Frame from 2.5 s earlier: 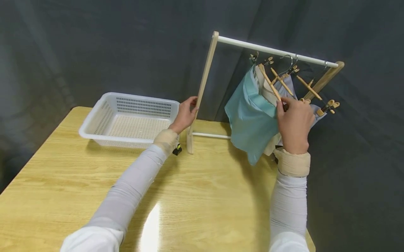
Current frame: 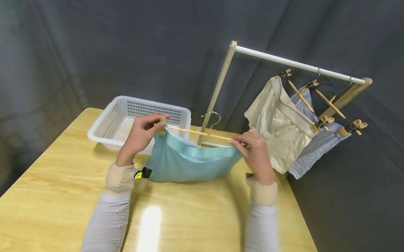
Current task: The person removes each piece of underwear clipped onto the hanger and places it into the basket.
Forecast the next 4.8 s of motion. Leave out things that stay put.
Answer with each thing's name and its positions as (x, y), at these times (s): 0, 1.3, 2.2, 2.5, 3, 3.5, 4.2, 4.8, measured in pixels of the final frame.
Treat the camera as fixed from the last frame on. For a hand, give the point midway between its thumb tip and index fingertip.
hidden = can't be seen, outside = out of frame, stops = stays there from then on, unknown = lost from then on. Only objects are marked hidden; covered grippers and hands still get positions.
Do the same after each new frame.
teal underwear: (193, 160) (190, 160) (190, 161) (190, 161) (194, 176) (196, 177) (196, 177) (200, 176)
left hand: (168, 122) (169, 123) (169, 128) (169, 128) (170, 128) (181, 122) (196, 138) (191, 137)
right hand: (234, 143) (216, 137) (213, 139) (214, 138) (214, 139) (213, 138) (209, 140) (236, 137)

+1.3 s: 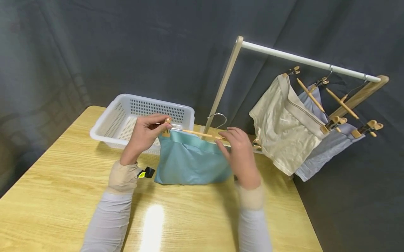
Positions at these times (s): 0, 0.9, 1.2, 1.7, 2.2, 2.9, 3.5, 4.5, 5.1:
teal underwear: (193, 161) (193, 162) (193, 162) (196, 178) (199, 179) (199, 179) (204, 178) (204, 177) (204, 183)
left hand: (171, 122) (172, 128) (172, 128) (173, 128) (183, 122) (199, 139) (194, 137) (190, 134) (191, 135)
right hand: (220, 137) (217, 139) (218, 139) (218, 139) (217, 138) (212, 141) (241, 137) (244, 138) (245, 138)

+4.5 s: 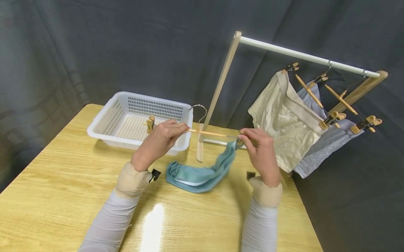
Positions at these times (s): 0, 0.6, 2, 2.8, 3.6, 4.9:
teal underwear: (202, 174) (201, 183) stops
wooden clip hanger: (199, 132) (201, 132) (202, 136) (207, 139) (240, 145) (280, 117)
left hand: (188, 131) (188, 132) (195, 136) (200, 139) (207, 120) (217, 105)
right hand: (242, 135) (243, 135) (216, 141) (217, 143) (250, 149) (290, 121)

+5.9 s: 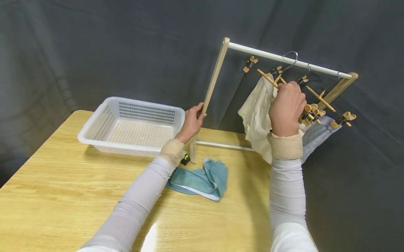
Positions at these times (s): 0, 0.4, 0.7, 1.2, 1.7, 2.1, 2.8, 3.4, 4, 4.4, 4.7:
teal underwear: (201, 180) (201, 180) (201, 180) (201, 180) (201, 180) (201, 180) (201, 180) (186, 175) (182, 177) (188, 173) (193, 160)
wooden clip hanger: (275, 84) (272, 83) (268, 87) stops
left hand: (208, 108) (207, 108) (208, 108) (207, 107) (207, 108) (190, 107) (117, 115) (96, 120) (92, 120) (88, 120) (86, 121)
right hand: (286, 89) (283, 87) (281, 92) (279, 91) (269, 87) (241, 113) (206, 168) (193, 172) (194, 174) (198, 166) (199, 152)

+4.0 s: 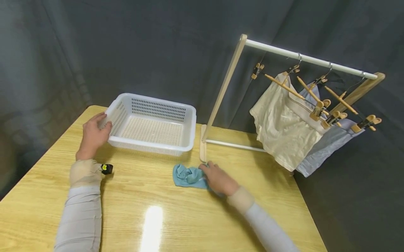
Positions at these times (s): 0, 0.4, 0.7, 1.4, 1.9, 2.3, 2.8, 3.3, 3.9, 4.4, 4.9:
teal underwear: (194, 177) (201, 173) (207, 161) (177, 117) (168, 114) (161, 131) (163, 137) stops
left hand: (106, 117) (102, 117) (100, 117) (100, 118) (101, 117) (100, 118) (100, 118) (102, 117) (103, 118) (144, 117) (195, 121)
right hand: (204, 174) (209, 165) (210, 151) (185, 109) (171, 105) (162, 123) (165, 132) (168, 128) (184, 147) (219, 156) (260, 152)

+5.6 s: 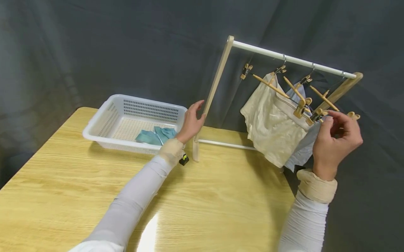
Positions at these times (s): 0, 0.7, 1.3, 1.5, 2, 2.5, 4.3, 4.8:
cream underwear: (274, 122) (274, 122) (280, 116) (280, 122) (273, 150) (255, 166) (193, 157) (193, 160)
wooden clip hanger: (296, 92) (297, 92) (309, 87) (311, 94) (295, 122) (265, 137) (202, 131) (203, 133)
left hand: (207, 106) (210, 105) (211, 105) (211, 105) (211, 106) (210, 107) (161, 119) (164, 121)
right hand: (336, 113) (316, 107) (327, 105) (330, 113) (316, 142) (291, 156) unknown

